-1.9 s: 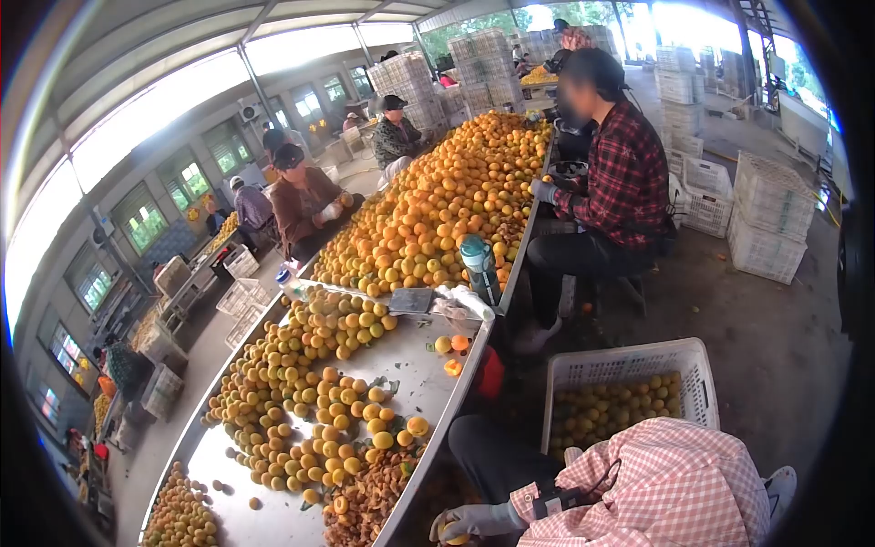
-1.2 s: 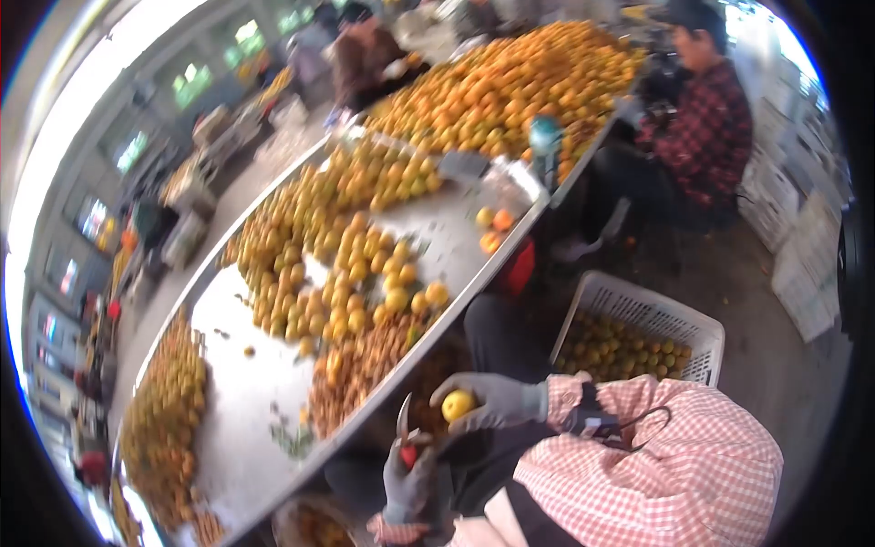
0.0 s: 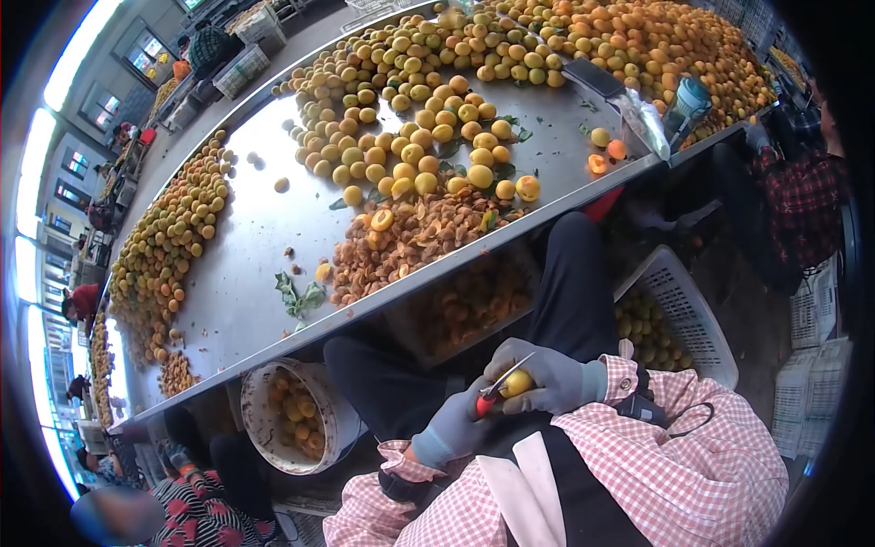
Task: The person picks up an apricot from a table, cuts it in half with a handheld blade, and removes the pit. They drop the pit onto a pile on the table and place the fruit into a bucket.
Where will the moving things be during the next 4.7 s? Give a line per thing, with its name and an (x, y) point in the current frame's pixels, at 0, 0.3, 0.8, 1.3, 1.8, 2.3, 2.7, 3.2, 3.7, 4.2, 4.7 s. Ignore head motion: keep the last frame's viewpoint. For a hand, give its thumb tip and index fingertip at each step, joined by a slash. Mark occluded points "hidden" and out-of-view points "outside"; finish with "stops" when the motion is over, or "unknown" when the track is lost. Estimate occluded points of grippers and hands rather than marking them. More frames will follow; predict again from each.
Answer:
yellow apricot: (517, 384) (508, 381) (510, 353) (494, 362) (487, 343) (533, 278) (536, 318) (519, 349) (513, 343) (509, 324) (508, 301)
red-handled curved knife: (491, 392) (474, 387) (482, 354) (469, 343) (464, 335) (425, 318) (466, 360) (476, 380) (481, 370) (482, 350) (488, 328)
left hand: (502, 415)/(505, 390) (484, 386)/(497, 373) (512, 392)/(488, 328) (482, 370)/(478, 345) (492, 361)/(482, 342) (455, 333)/(433, 314) (484, 372)/(464, 324) (492, 392)/(482, 361) (494, 376)/(479, 355) (497, 363)/(485, 339) (503, 344)/(488, 322)
right hand: (507, 413)/(494, 381) (496, 410)/(485, 381) (491, 373)/(487, 349) (480, 371)/(494, 348) (473, 357)/(483, 329) (525, 285)/(516, 263) (530, 348)/(511, 298) (511, 381)/(502, 342) (501, 367)/(490, 328) (512, 330)/(487, 306) (499, 322)/(486, 290)

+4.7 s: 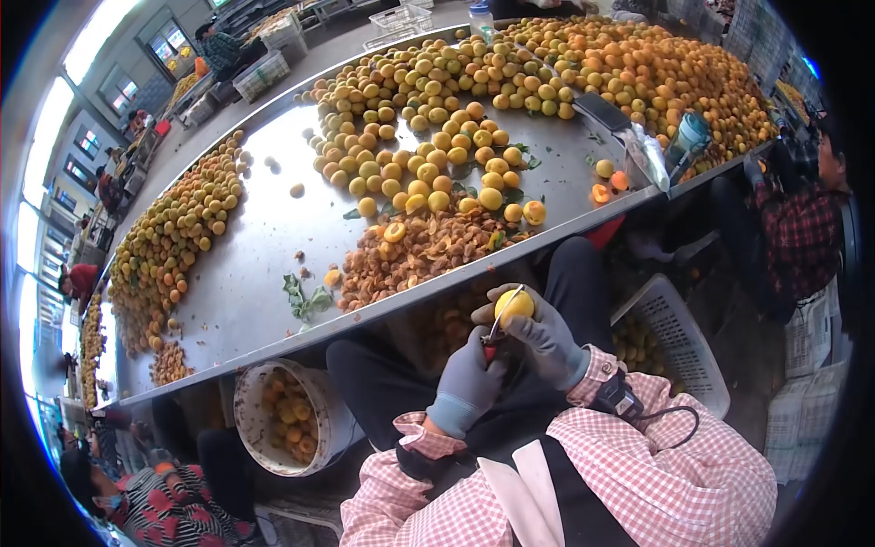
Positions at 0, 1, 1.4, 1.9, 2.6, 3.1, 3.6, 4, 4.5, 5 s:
yellow apricot: (514, 308) (494, 303) (491, 303) (485, 309) (489, 299) (484, 304) (506, 332) (506, 320) (513, 298) (506, 341)
red-handled curved knife: (492, 336) (484, 322) (482, 321) (480, 325) (477, 325) (469, 330) (468, 335) (444, 298) (432, 234) (421, 247)
left hand: (505, 352)/(492, 331) (497, 342)/(482, 324) (501, 343)/(482, 327) (491, 344)/(473, 325) (489, 343)/(472, 325) (480, 344)/(465, 333) (493, 344)/(478, 325) (470, 302)/(442, 273) (456, 268)/(422, 222) (521, 357)/(489, 318)
right hand: (506, 326)/(493, 298) (508, 304)/(478, 288) (488, 319)/(474, 290) (508, 291)/(471, 295) (500, 299)/(478, 291) (498, 295)/(477, 296) (507, 299)/(492, 314) (510, 287)/(494, 309) (519, 264)/(506, 288) (489, 307)/(471, 313)

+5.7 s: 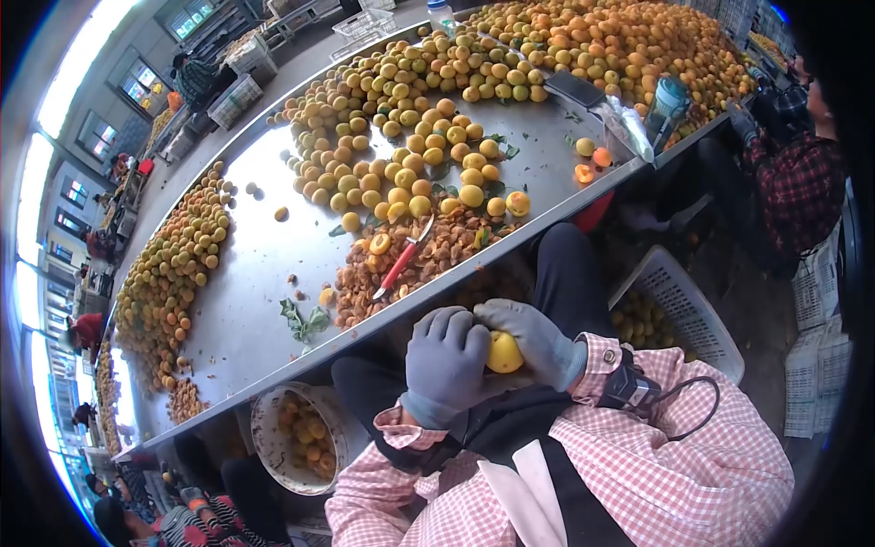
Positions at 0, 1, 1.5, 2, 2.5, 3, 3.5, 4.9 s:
yellow apricot: (502, 351) (508, 356) (507, 360) (510, 367) (484, 347) (503, 364) (500, 366) (517, 254)
left hand: (524, 370)/(479, 332) (535, 372)/(486, 334) (531, 373)/(489, 335) (531, 376)/(488, 350) (501, 346)/(481, 338) (528, 377)/(480, 345) (524, 371)/(484, 354) (391, 274)/(381, 262)
right hand: (485, 312)/(473, 322) (490, 312)/(483, 326) (493, 313)/(474, 325) (497, 312)/(497, 332) (478, 313)/(483, 319) (477, 315)/(473, 330) (491, 317)/(495, 337) (536, 256)/(496, 246)

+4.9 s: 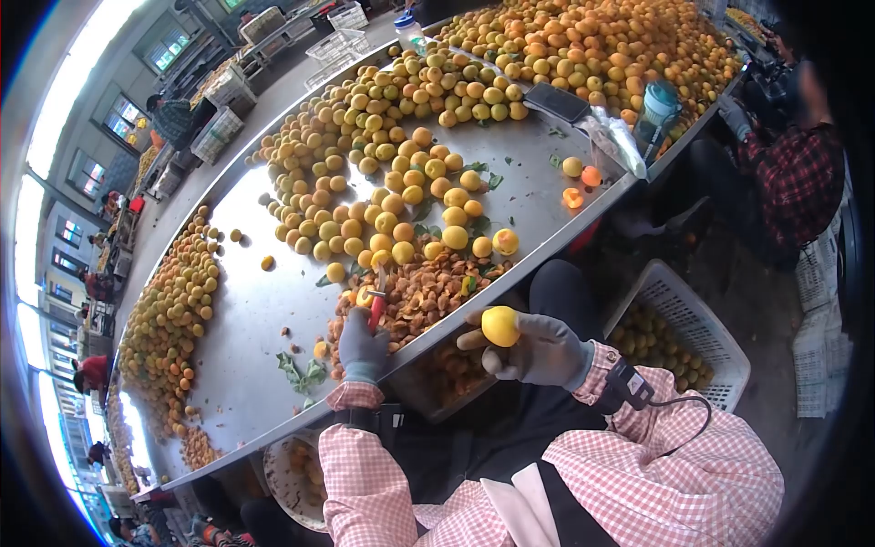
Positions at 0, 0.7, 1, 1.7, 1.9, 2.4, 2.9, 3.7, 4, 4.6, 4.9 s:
yellow apricot: (500, 325) (479, 341) (482, 371) (500, 407) (496, 399) (503, 408) (506, 414) (477, 421) (469, 422) (489, 382) (507, 387)
red-handled curved knife: (379, 301) (376, 336) (461, 403) (476, 418) (437, 418) (481, 432) (476, 439) (470, 427) (464, 426) (447, 430) (435, 444)
left hand: (380, 328)/(369, 317) (386, 368)/(372, 346) (458, 428)/(452, 398) (489, 427)/(453, 388) (472, 425)/(446, 397) (501, 446)/(490, 417) (489, 446)/(485, 432) (489, 426)/(485, 413) (478, 424)/(469, 409) (473, 429)/(471, 423) (470, 439)/(469, 428)
right hand: (520, 328)/(479, 316) (486, 343)/(467, 318) (475, 400)/(460, 350) (488, 434)/(473, 402) (487, 424)/(474, 384) (491, 437)/(477, 394) (490, 448)/(481, 402) (468, 447)/(458, 403) (458, 442)/(446, 406) (476, 404)/(466, 375) (500, 413)/(487, 370)

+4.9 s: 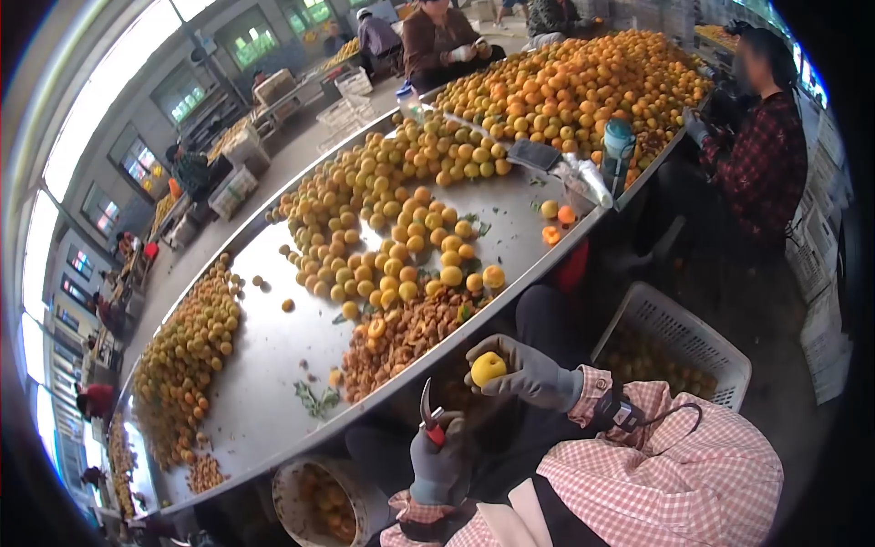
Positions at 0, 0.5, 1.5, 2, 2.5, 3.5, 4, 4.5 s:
yellow apricot: (488, 369) (487, 395) (478, 381) (462, 384) (466, 377) (470, 399) (493, 385) hidden
red-handled curved knife: (431, 423) (468, 431) (469, 410) (466, 407) (462, 388) (477, 424) hidden hidden
left hand: (463, 424)/(461, 415) (480, 433)/(468, 411) (481, 420)/(472, 409) (478, 419)/(466, 407) (459, 401)/(450, 400) (494, 429)/(492, 405) (470, 410)/(474, 402) (503, 408)/(505, 391)
right hand: (484, 390)/(472, 357) (486, 422)/(468, 389) (468, 388)/(458, 374) (457, 377)/(449, 375) (460, 357)/(460, 364) (463, 429)/(448, 401) (472, 421)/(462, 396) (463, 405)/(465, 382)

